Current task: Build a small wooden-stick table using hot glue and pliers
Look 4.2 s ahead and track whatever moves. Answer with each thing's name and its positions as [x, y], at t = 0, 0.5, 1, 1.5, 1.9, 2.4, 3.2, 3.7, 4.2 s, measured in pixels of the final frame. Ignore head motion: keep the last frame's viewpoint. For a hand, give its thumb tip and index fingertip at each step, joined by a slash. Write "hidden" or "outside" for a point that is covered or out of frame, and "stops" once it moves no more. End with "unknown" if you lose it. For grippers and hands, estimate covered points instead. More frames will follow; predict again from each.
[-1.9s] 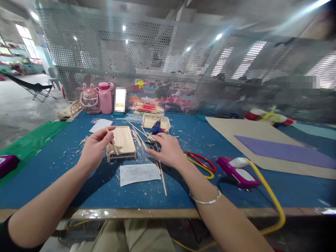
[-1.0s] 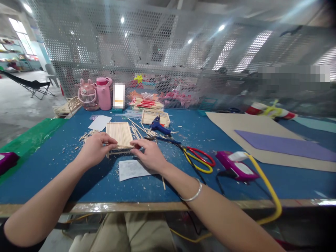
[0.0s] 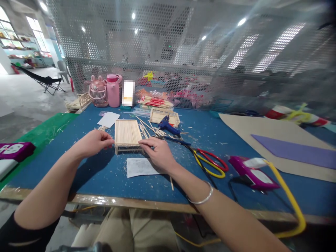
short wooden stick: [127, 144] [127, 144] [146, 136] [141, 127] [139, 127] [141, 131] [141, 127] [144, 134] [144, 135]
blue-handled pliers: [167, 139] [167, 139] [167, 139] [163, 138] [171, 128] [167, 121] [174, 127] [158, 137] [159, 137]
left hand: [115, 142]/[112, 148] [116, 144]/[112, 148] [149, 129]/[149, 129] [142, 129]/[144, 130] [141, 129]/[145, 136] [148, 136]/[142, 142] [141, 127]/[145, 134] [147, 134]/[148, 143] [148, 136]/[150, 144]
right hand: [141, 145]/[137, 144] [142, 144]/[137, 144] [147, 141]/[144, 144] [166, 147]/[171, 154] [175, 133]/[175, 136] [162, 149]/[170, 139] [172, 144]/[165, 122] [166, 150]/[156, 123] [166, 151]/[154, 126]

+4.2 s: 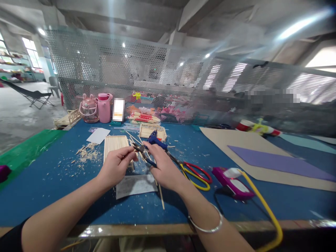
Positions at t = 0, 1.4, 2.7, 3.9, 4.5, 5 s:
short wooden stick: [132, 152] [124, 158] [115, 161] [117, 162] [119, 156] [127, 142]
blue-handled pliers: [145, 153] [153, 151] [151, 157] stops
left hand: [135, 152]/[137, 160] [124, 158]/[127, 161] [100, 159]/[97, 161] [105, 163]/[101, 165] [109, 152]/[106, 153] [130, 142]/[129, 149]
right hand: [153, 167]/[141, 142] [153, 154]/[156, 152] [129, 162]/[125, 160] [130, 163]/[127, 152] [130, 160]/[128, 161] [148, 168]/[161, 174]

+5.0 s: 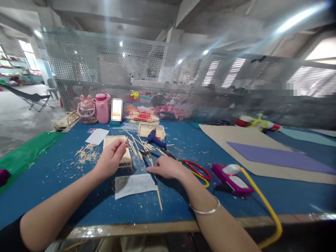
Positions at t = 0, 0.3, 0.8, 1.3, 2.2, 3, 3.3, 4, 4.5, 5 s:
short wooden stick: [125, 141] [128, 149] [122, 147] [128, 155] [126, 151] [125, 153] [125, 154] [125, 154] [125, 154] [129, 156]
blue-handled pliers: [148, 155] [145, 156] [144, 140] [140, 137] [134, 154] [134, 157] [133, 157] [133, 157] [134, 157] [136, 156]
left hand: [127, 142]/[128, 149] [131, 151]/[129, 159] [127, 146]/[129, 157] [144, 163]/[130, 166] [127, 153]/[131, 156] [126, 155]/[131, 159] [127, 156]/[132, 157] [126, 155]/[130, 155] [127, 156]/[131, 157] [130, 158]/[134, 161]
right hand: [147, 167]/[160, 172] [152, 168]/[155, 173] [157, 144]/[161, 149] [142, 159]/[138, 150] [152, 166]/[139, 137] [151, 170]/[136, 141] [151, 170]/[137, 139] [150, 170]/[138, 137] [151, 169]/[137, 142] [153, 163]/[141, 145]

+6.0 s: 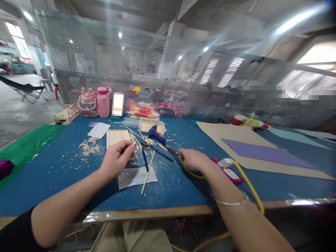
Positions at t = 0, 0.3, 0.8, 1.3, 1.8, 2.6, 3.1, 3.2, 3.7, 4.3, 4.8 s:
short wooden stick: [133, 145] [134, 147] [133, 145] [134, 135] [132, 142] [134, 143] [135, 144] [137, 144] [133, 144] stops
red and yellow scissors: [185, 160] [185, 161] [205, 160] [164, 142] [155, 149] [158, 153] stops
left hand: [134, 146]/[136, 149] [135, 148]/[138, 151] [134, 147]/[136, 151] [136, 131]/[138, 133] [134, 141]/[137, 141] [136, 142]/[139, 145] [137, 145]/[139, 145] [138, 145]/[140, 147] [133, 142]/[137, 142] [134, 144]/[138, 145] [135, 143]/[140, 148]
right hand: [185, 160]/[181, 158] [192, 167]/[186, 159] [210, 160]/[203, 151] [152, 144]/[147, 129] [137, 157]/[141, 140] [143, 153]/[138, 144] [147, 153]/[138, 146] [148, 152]/[139, 145] [146, 157]/[140, 142] [143, 158]/[139, 143] [144, 154]/[139, 143]

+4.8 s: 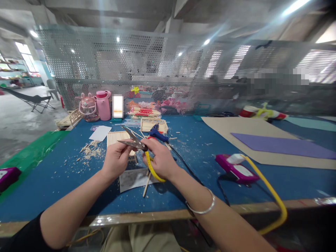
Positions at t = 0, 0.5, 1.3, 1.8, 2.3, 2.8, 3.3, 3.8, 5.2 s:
short wooden stick: [130, 146] [133, 142] [133, 145] [131, 139] [137, 134] [133, 136] [133, 142] [132, 146] [132, 142]
red and yellow scissors: [147, 153] [147, 152] [151, 146] [150, 148] [149, 146] [151, 147] [150, 150] [148, 152] [146, 151]
left hand: [133, 144]/[138, 149] [133, 142]/[137, 145] [131, 137]/[135, 138] [134, 140]/[136, 139] [138, 135]/[142, 137] [133, 139]/[136, 138] [132, 143]/[137, 141] [134, 145]/[138, 144] [134, 141]/[137, 146]
right hand: [144, 155]/[138, 144] [143, 153]/[139, 148] [138, 152]/[141, 146] [137, 154]/[141, 143] [137, 154]/[139, 142] [138, 153]/[140, 141] [137, 167]/[141, 140] [135, 168]/[138, 141] [133, 161]/[137, 146]

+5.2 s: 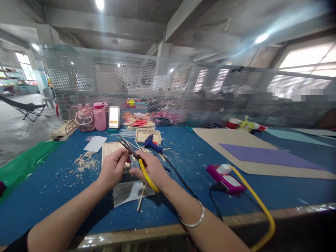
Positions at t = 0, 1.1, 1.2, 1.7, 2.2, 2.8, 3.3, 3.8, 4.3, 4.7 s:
short wooden stick: [127, 153] [126, 157] [126, 157] [124, 156] stops
left hand: [128, 152]/[131, 157] [129, 156]/[129, 155] [129, 156]/[130, 156] [127, 155]/[127, 153] [125, 156]/[128, 153] [124, 156]/[128, 154] [122, 157]/[130, 155] [122, 158]/[130, 156] [124, 157]/[129, 156] [126, 156]/[131, 155]
right hand: [127, 172]/[131, 157] [125, 178]/[131, 154] [125, 178]/[131, 154] [125, 180]/[131, 153] [126, 181]/[131, 153] [125, 182]/[131, 152] [126, 183]/[131, 153] [126, 186]/[131, 153] [127, 187]/[130, 153] [126, 182]/[131, 153]

